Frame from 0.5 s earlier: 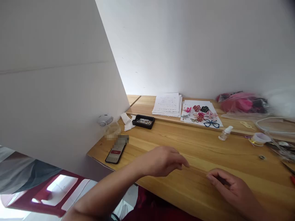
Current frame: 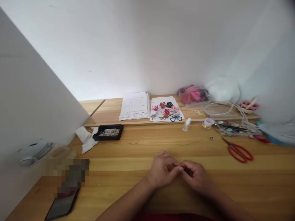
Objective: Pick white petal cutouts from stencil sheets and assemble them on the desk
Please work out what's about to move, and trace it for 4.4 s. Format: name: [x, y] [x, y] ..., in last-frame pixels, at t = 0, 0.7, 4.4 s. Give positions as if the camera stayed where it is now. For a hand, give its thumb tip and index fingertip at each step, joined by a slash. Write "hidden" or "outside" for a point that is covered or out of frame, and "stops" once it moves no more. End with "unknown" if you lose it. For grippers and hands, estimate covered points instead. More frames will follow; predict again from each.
white wire spool with purple loops: [208, 123] [208, 123] [188, 133]
left hand: [181, 168]/[179, 168] [169, 154]/[168, 159] [164, 149]/[164, 148]
right hand: [179, 168]/[182, 175] [213, 134]/[212, 133] [187, 139]/[187, 137]

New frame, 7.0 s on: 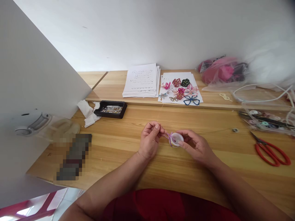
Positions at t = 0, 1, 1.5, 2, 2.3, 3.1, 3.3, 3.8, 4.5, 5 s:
white wire spool with purple loops: [176, 139] [185, 134] [184, 134] [179, 140] [178, 140] [178, 135] [176, 133] [176, 132] [172, 129] [172, 123]
thin gold wire strand: hidden hidden hidden hidden hidden [187, 137] [184, 136] [188, 133] [193, 129] [180, 139]
left hand: [160, 125]/[158, 127] [167, 128]/[173, 132] [173, 137]/[173, 139] [176, 140]/[173, 136] [175, 138]/[171, 138] [174, 137]/[171, 138] [174, 136]/[170, 138] [172, 135]/[169, 138] [169, 130]/[166, 132] [167, 129]/[166, 123]
right hand: [179, 143]/[177, 134] [182, 140]/[184, 127] [182, 140]/[184, 126] [178, 147]/[179, 129] [184, 139]/[183, 128] [194, 129]/[193, 134] [198, 127]/[197, 129] [205, 124]/[208, 118] [223, 119]/[230, 114] [203, 141]/[200, 141]

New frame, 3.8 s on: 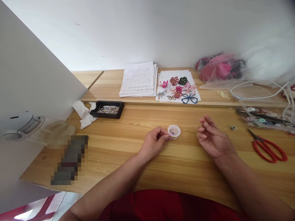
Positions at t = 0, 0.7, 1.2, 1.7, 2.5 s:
white wire spool with purple loops: [174, 131] [170, 129] [169, 123] stops
thin gold wire strand: [187, 132] [191, 128] [178, 139] [171, 145] [169, 137]
left hand: [170, 135]/[167, 137] [167, 130]/[164, 132] [165, 129]/[164, 123] [173, 143]/[172, 146] [167, 135]/[172, 140]
right hand: [203, 123]/[206, 117] [221, 117]/[228, 112] [202, 140]/[199, 141] [173, 149]/[173, 154] [174, 129]/[176, 116]

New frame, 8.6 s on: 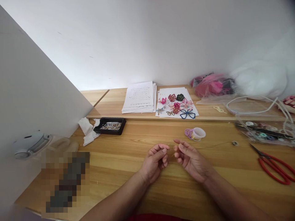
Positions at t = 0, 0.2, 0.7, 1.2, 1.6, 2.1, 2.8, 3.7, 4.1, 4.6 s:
thin gold wire strand: [171, 151] [170, 152] [172, 153] [171, 153] [168, 151] [171, 152] [170, 149] [172, 147] [180, 149] [163, 145]
left hand: [167, 149]/[167, 148] [168, 150]/[169, 146] [172, 153]/[173, 148] [170, 155]/[171, 146] [166, 151]/[166, 142] [169, 153]/[171, 146] [165, 150]/[166, 143] [162, 146]/[162, 140] [161, 145]/[161, 139] [160, 144]/[162, 139]
right hand: [178, 146]/[176, 142] [173, 152]/[171, 150] [172, 150]/[174, 159] [174, 148]/[174, 152] [173, 150]/[170, 146] [171, 151]/[174, 156] [176, 146]/[174, 145] [181, 147]/[184, 156] [204, 152]/[203, 150] [201, 140]/[204, 127]

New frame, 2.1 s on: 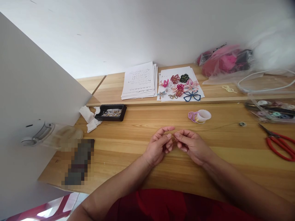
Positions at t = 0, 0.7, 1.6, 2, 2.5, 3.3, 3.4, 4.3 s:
white wire spool with purple loops: [203, 115] [203, 115] [203, 115] [203, 115] [203, 115] [219, 111] [218, 110] [208, 123]
thin gold wire strand: [173, 135] [172, 132] [175, 130] [183, 131] [165, 129] [166, 128] [166, 127] [173, 131]
left hand: [172, 135]/[173, 129] [167, 133]/[168, 126] [164, 129]/[164, 123] [163, 128]/[163, 123] [162, 127]/[164, 123] [163, 127]/[164, 122] [164, 127]/[164, 122] [168, 131]/[166, 123]
right hand: [174, 134]/[177, 139] [179, 128]/[177, 129] [184, 130]/[187, 138] [209, 133]/[207, 131] [206, 122]/[210, 109] [212, 109]/[220, 97] [213, 109]/[219, 98] [204, 124]/[207, 117]

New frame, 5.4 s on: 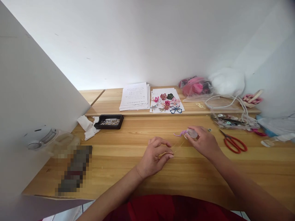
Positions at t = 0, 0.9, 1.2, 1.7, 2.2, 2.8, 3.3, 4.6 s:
white wire spool with purple loops: [191, 133] [202, 116] [202, 116] stops
thin gold wire strand: [175, 151] [173, 152] [185, 167] [180, 165] [172, 156] [162, 144] [163, 144] [159, 140]
left hand: [173, 155]/[176, 156] [175, 156]/[181, 155] [185, 185]/[192, 179] [179, 170]/[183, 165] [171, 157]/[173, 157] [160, 141]/[163, 147] [161, 142]/[164, 147] [156, 138]/[162, 145]
right hand: [188, 133]/[187, 128] [200, 115]/[201, 114] [201, 115]/[203, 116] [202, 116]/[204, 114] [202, 123]/[204, 119] [169, 112]/[165, 110] [162, 112]/[161, 109] [159, 131]/[161, 135]

